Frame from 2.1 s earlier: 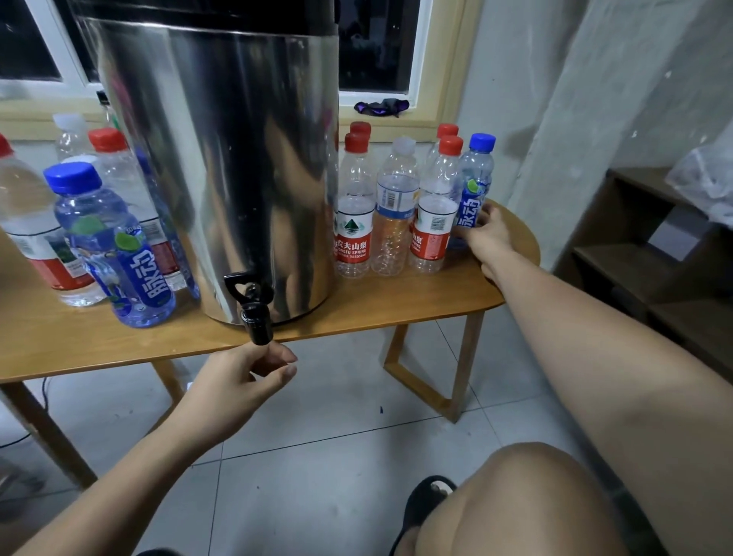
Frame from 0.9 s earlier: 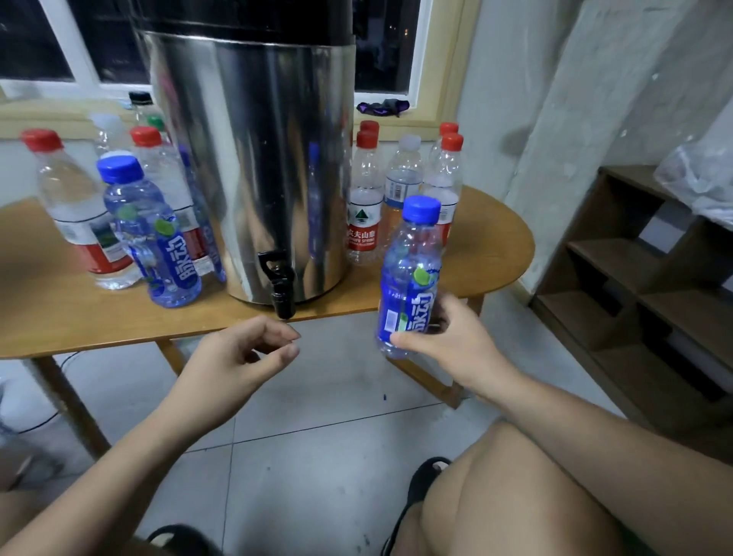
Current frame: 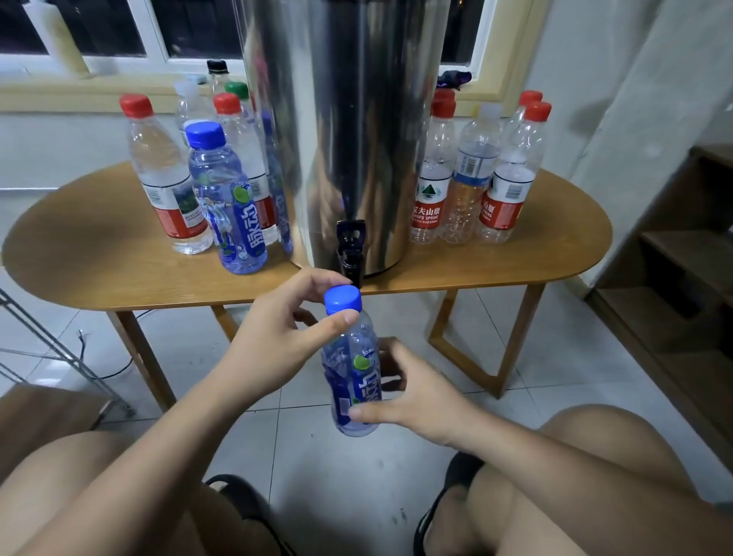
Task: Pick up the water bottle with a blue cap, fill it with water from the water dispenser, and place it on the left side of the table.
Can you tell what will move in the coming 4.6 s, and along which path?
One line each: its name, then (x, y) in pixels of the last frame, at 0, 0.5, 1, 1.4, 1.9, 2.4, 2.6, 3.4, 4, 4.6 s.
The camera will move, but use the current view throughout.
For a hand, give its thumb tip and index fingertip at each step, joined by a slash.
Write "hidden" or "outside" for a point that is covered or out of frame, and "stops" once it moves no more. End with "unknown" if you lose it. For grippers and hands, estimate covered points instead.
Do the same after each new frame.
blue-labelled plastic bottle: (352, 367) (359, 388) (365, 392) (367, 385) (364, 373) (368, 363) (368, 361) (362, 356) (361, 358) (356, 360)
blue bottle cap: (342, 299) (350, 322) (330, 335) (333, 344) (288, 282) (280, 280) stops
black dispenser tap lever: (350, 234) (350, 234) (350, 234) (350, 234) (350, 234) (350, 234) (350, 234) (352, 253) (348, 269) (348, 270)
left hand: (348, 313)/(345, 290) (356, 337)/(355, 308) (345, 344)/(327, 336) (331, 362)/(348, 324) (308, 294)/(293, 276) (297, 285)/(282, 260) (304, 261)/(292, 232) (351, 268)/(354, 251) (340, 296)/(333, 251) (361, 336)/(352, 305)
right hand: (347, 408)/(360, 346) (345, 382)/(351, 331) (337, 393)/(352, 346) (342, 394)/(357, 345) (340, 376)/(359, 333) (346, 361)/(370, 322) (345, 359)/(369, 323) (343, 350)/(367, 319) (342, 351)/(366, 318) (343, 348)/(360, 318)

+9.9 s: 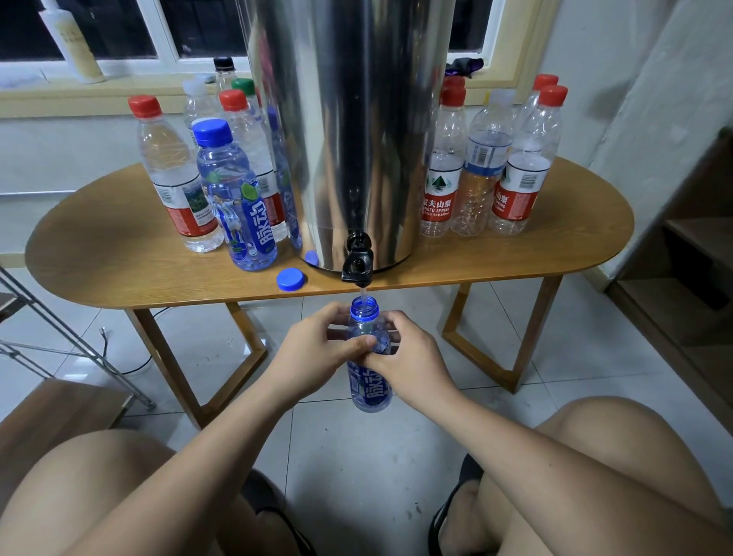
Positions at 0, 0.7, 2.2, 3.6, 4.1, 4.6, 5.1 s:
left hand: (371, 335)/(365, 310) (373, 334)/(366, 309) (372, 332)/(365, 308) (367, 325)/(366, 309) (366, 323)/(365, 308) (353, 309)/(351, 295) (323, 266)/(326, 243)

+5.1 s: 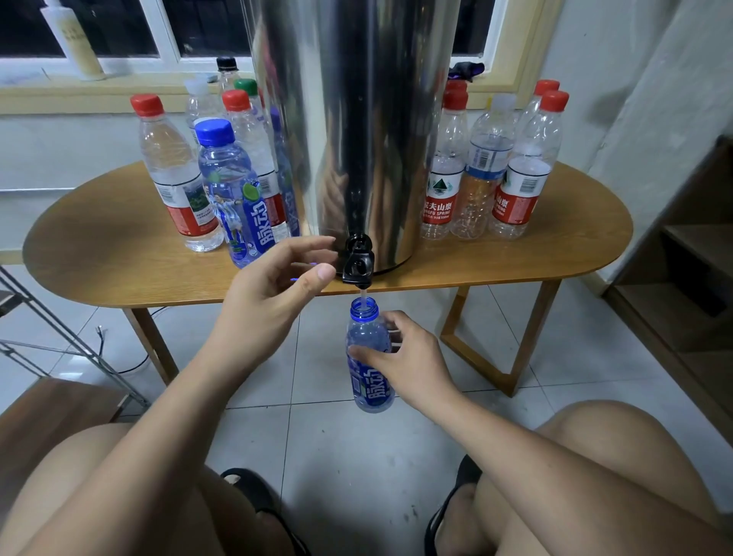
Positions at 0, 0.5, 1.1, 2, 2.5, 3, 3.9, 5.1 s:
blue-labelled plastic bottle: (369, 359) (370, 357) (369, 357) (369, 356) (368, 356) (370, 355) (369, 361) (360, 376)
blue bottle cap: (293, 279) hidden hidden hidden hidden hidden (307, 289) (344, 327)
black dispenser tap lever: (357, 267) (358, 265) (358, 266) (358, 264) (358, 260) (360, 229) stops
left hand: (325, 267)/(328, 245) (360, 284)/(354, 239) (360, 284)/(356, 243) (361, 280)/(357, 246) (357, 265)/(358, 242) (342, 237)/(349, 241) (320, 301)/(317, 280) (356, 352)/(363, 305)
right hand: (351, 346)/(374, 318) (355, 343)/(376, 316) (353, 343)/(375, 317) (354, 344)/(375, 316) (352, 344)/(375, 316) (352, 344)/(373, 317) (350, 353)/(373, 320) (340, 371)/(357, 332)

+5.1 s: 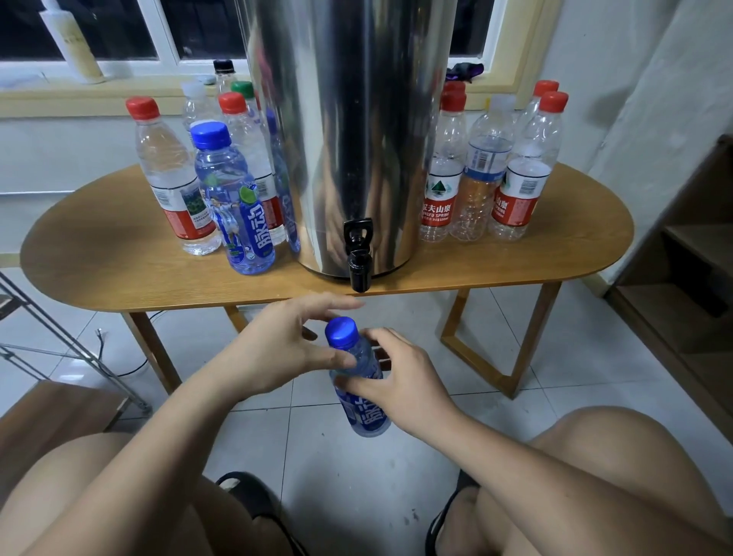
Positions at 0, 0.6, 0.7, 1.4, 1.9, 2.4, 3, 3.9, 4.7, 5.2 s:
blue-labelled plastic bottle: (359, 381) (357, 384) (355, 384) (359, 386) (361, 382) (372, 361) (368, 364) (265, 225) (251, 202) (251, 203)
blue bottle cap: (341, 331) (341, 331) (337, 331) (340, 329) (348, 332) (369, 305) (363, 310) (245, 153) (231, 134) (230, 135)
left hand: (354, 357)/(361, 309) (357, 343)/(360, 313) (366, 344)/(345, 318) (358, 332)/(341, 322) (348, 329)/(362, 311) (318, 311)/(322, 288) (377, 387)/(358, 338) (285, 240)/(245, 203) (270, 247)/(222, 203) (289, 282)/(262, 259)
right hand: (338, 376)/(355, 336) (338, 375)/(355, 337) (337, 376)/(352, 340) (337, 377)/(355, 336) (340, 374)/(360, 332) (360, 347)/(378, 309) (357, 356)/(371, 313) (385, 316)/(392, 303) (483, 242)/(491, 235) (501, 217)/(546, 202)

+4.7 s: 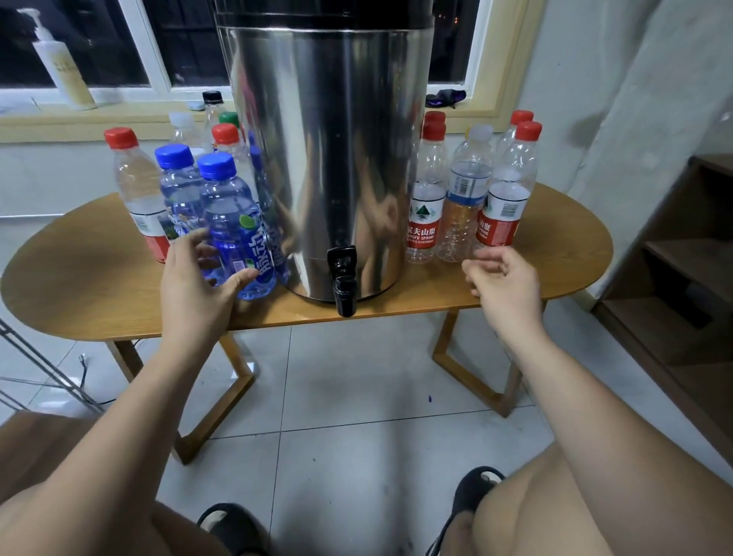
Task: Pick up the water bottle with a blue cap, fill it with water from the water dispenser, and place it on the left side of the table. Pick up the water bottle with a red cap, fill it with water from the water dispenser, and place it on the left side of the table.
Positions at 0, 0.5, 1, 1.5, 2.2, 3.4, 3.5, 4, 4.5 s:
clear bottle with red and white label: (505, 194) (506, 194) (504, 196) (501, 195) (477, 242) (342, 428) (344, 430) (351, 432) (356, 418)
red bottle cap: (528, 131) (528, 131) (526, 131) (520, 128) (503, 163) (342, 359) (341, 360) (320, 371) (309, 377)
left hand: (256, 273)/(207, 230) (274, 308)/(247, 285) (329, 362)/(322, 333) (329, 360)/(324, 331) (332, 360)/(325, 329) (356, 372)/(355, 351) (355, 372)/(355, 338) (334, 372)/(344, 351) (349, 374)/(318, 362)
right hand: (467, 264)/(474, 257) (484, 239)/(526, 224) (482, 233)/(511, 221) (477, 235)/(520, 210) (446, 294)/(477, 272) (338, 422)/(357, 368) (340, 424)/(358, 372) (338, 432)/(354, 371) (343, 437)/(354, 375)

